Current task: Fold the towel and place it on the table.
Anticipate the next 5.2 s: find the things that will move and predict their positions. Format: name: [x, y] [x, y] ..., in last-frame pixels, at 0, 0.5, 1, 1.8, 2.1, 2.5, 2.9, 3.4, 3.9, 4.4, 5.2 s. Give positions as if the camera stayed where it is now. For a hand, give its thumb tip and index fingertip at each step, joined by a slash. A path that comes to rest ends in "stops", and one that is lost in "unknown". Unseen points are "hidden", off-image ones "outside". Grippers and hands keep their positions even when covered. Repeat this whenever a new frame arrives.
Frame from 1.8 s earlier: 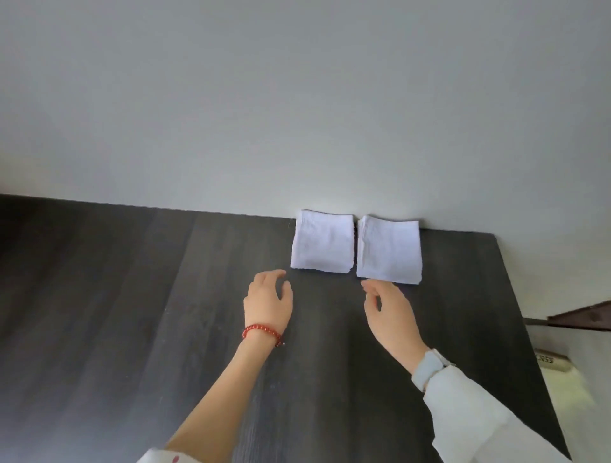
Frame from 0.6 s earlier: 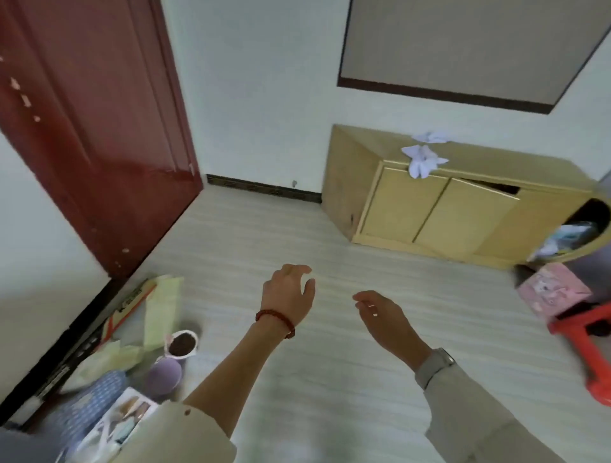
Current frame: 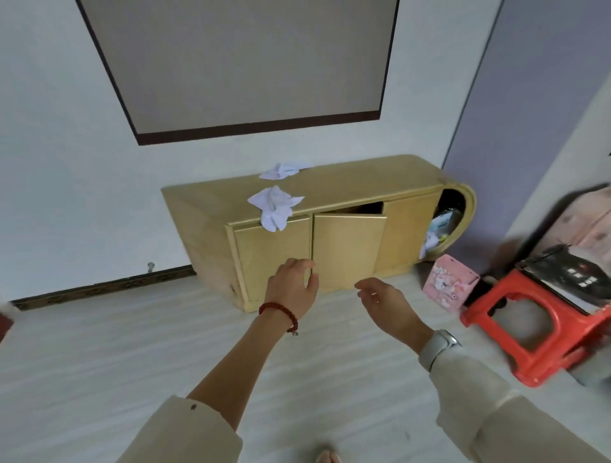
white towel: [287, 169] [287, 169] [287, 169] [300, 174] [316, 181] [337, 165] [343, 162] [347, 151] [360, 184] [356, 190] [356, 190]
white towel with red mark: [272, 174] [272, 174] [272, 174] [282, 190] [293, 196] stops
left hand: [314, 272]/[313, 263] [312, 179]/[312, 179] [293, 164]/[292, 165] [299, 177]/[299, 180] [311, 175]/[308, 180] [338, 145]/[339, 152] [332, 141]/[330, 142] [337, 143]/[337, 144] [338, 173]/[340, 177] [330, 176]/[330, 177] [351, 179]/[346, 177]
right hand: [363, 291]/[353, 286] [346, 189]/[340, 191] [322, 157]/[317, 160] [311, 165]/[308, 168] [326, 179]/[323, 184] [341, 153]/[330, 145] [354, 138]/[355, 140] [377, 145]/[375, 143] [381, 166]/[378, 168] [372, 167]/[369, 169] [361, 179]/[357, 178]

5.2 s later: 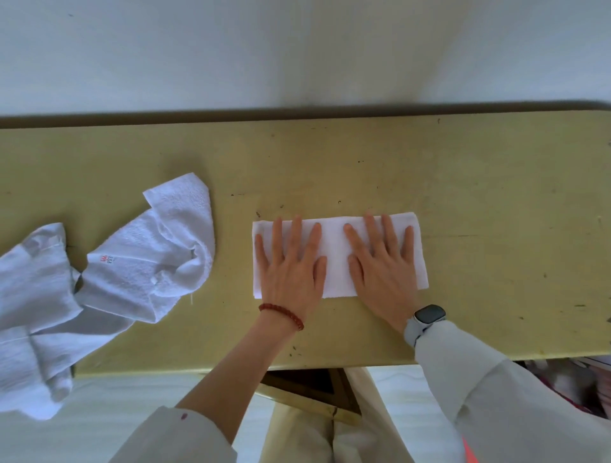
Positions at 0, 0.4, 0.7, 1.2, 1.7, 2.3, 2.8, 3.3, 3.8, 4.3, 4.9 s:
white towel: [337, 256] [343, 256] [344, 256] [366, 252] [369, 256] [377, 258] [399, 206] [389, 231] stops
left hand: [318, 257]/[311, 228] [298, 256]/[294, 227] [301, 278]/[287, 251] [358, 260]/[356, 237] [364, 261]/[362, 231] [385, 178]/[392, 154] [390, 132]/[393, 129] [344, 250]/[350, 253] [346, 243]/[348, 245] [338, 241]/[345, 244] [343, 253]/[345, 260]
right hand: [355, 255]/[352, 229] [396, 241]/[396, 217] [399, 245]/[404, 214] [442, 252]/[443, 255] [439, 248]/[446, 254] [438, 171]/[425, 174] [473, 141]/[460, 139] [421, 270]/[411, 266] [429, 259]/[415, 257] [414, 262]/[407, 252] [413, 268]/[409, 273]

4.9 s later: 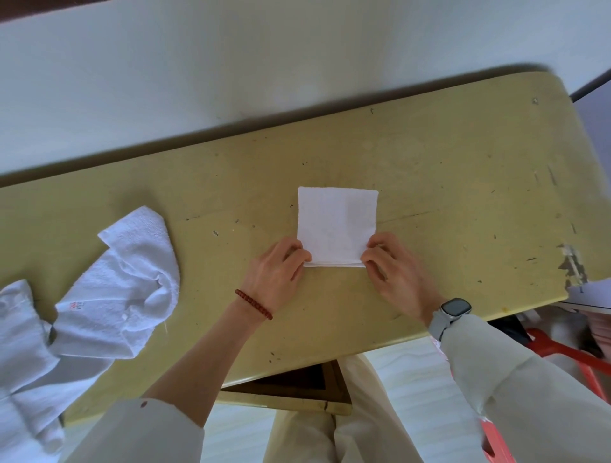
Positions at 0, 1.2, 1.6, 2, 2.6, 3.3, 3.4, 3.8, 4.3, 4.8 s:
white towel: [336, 226] [340, 225] [335, 228] [327, 228] [311, 224] [313, 224] [312, 224] [314, 225] [309, 245] [302, 244]
left hand: [299, 255]/[304, 260] [329, 253]/[339, 239] [331, 252]/[322, 224] [307, 242]/[311, 202] [296, 246]/[320, 209] [292, 247]/[318, 213] [291, 239]/[311, 213] [309, 225]/[302, 192] [267, 256]/[274, 249] [275, 281]/[283, 269]
right hand: [368, 255]/[367, 260] [384, 235]/[371, 233] [349, 230]/[341, 206] [393, 211]/[380, 202] [366, 219]/[356, 206] [376, 210]/[365, 193] [348, 224]/[340, 201] [327, 239]/[334, 209] [334, 287]/[340, 286] [312, 210]/[317, 211]

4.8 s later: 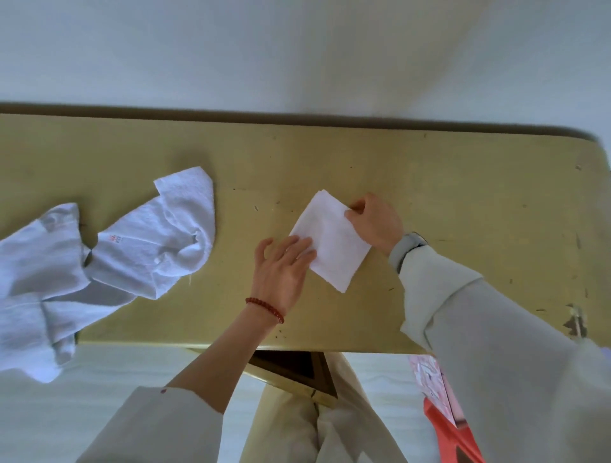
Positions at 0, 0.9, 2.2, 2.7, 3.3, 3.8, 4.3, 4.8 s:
white towel: [331, 240] [335, 240] outside hidden hidden hidden hidden hidden
left hand: [298, 266]/[309, 257] [296, 269]/[307, 255] outside unknown
right hand: [349, 211]/[352, 213] [329, 210]/[330, 216] outside unknown

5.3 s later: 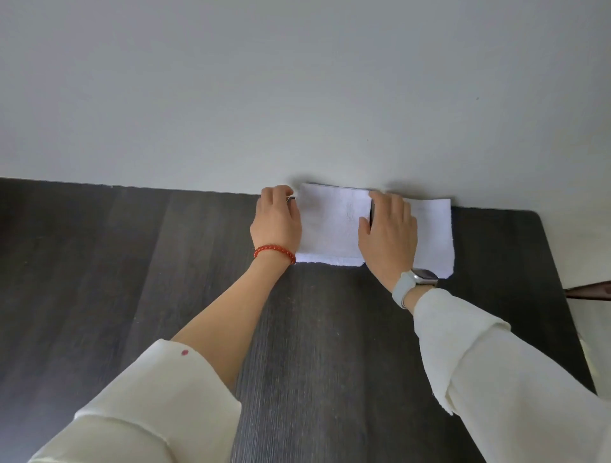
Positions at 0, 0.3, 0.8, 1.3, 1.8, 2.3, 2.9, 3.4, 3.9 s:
left hand: [288, 199]/[289, 193] [311, 224]/[306, 195] [353, 303]/[353, 271] unknown
right hand: [366, 218]/[371, 197] [339, 230]/[342, 205] [419, 325]/[408, 300] unknown

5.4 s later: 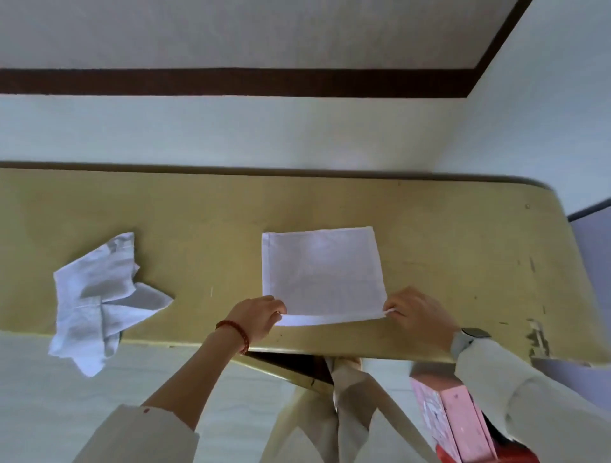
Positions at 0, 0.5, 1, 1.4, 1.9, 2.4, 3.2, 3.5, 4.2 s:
white towel with red mark: [323, 275] [324, 271] [323, 265] [322, 265] [319, 264] [320, 265] [321, 263] [323, 263] [309, 265]
left hand: [279, 308]/[284, 306] [271, 257]/[273, 254] [267, 237]/[269, 237] [265, 235]/[266, 234] [282, 233]/[282, 230] [295, 238]/[297, 242] [292, 227]/[296, 223] [308, 261]/[309, 245] [298, 264]/[291, 247]
right hand: [387, 307]/[383, 308] [380, 246]/[373, 246] [374, 231]/[368, 230] [373, 232]/[369, 231] [354, 232]/[349, 234] [337, 233]/[337, 239] [340, 227]/[335, 227] [339, 255]/[339, 239] [356, 268]/[356, 263]

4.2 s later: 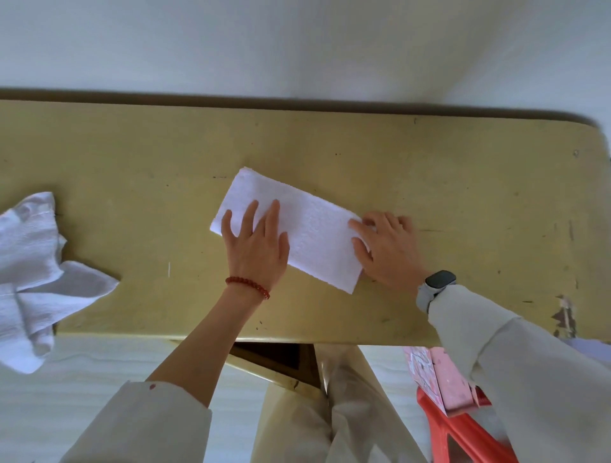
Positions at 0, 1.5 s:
white towel with red mark: [296, 229] [286, 237]
left hand: [280, 232]/[270, 208] [241, 188]/[240, 180]
right hand: [358, 237]/[357, 227] [299, 154]/[296, 159]

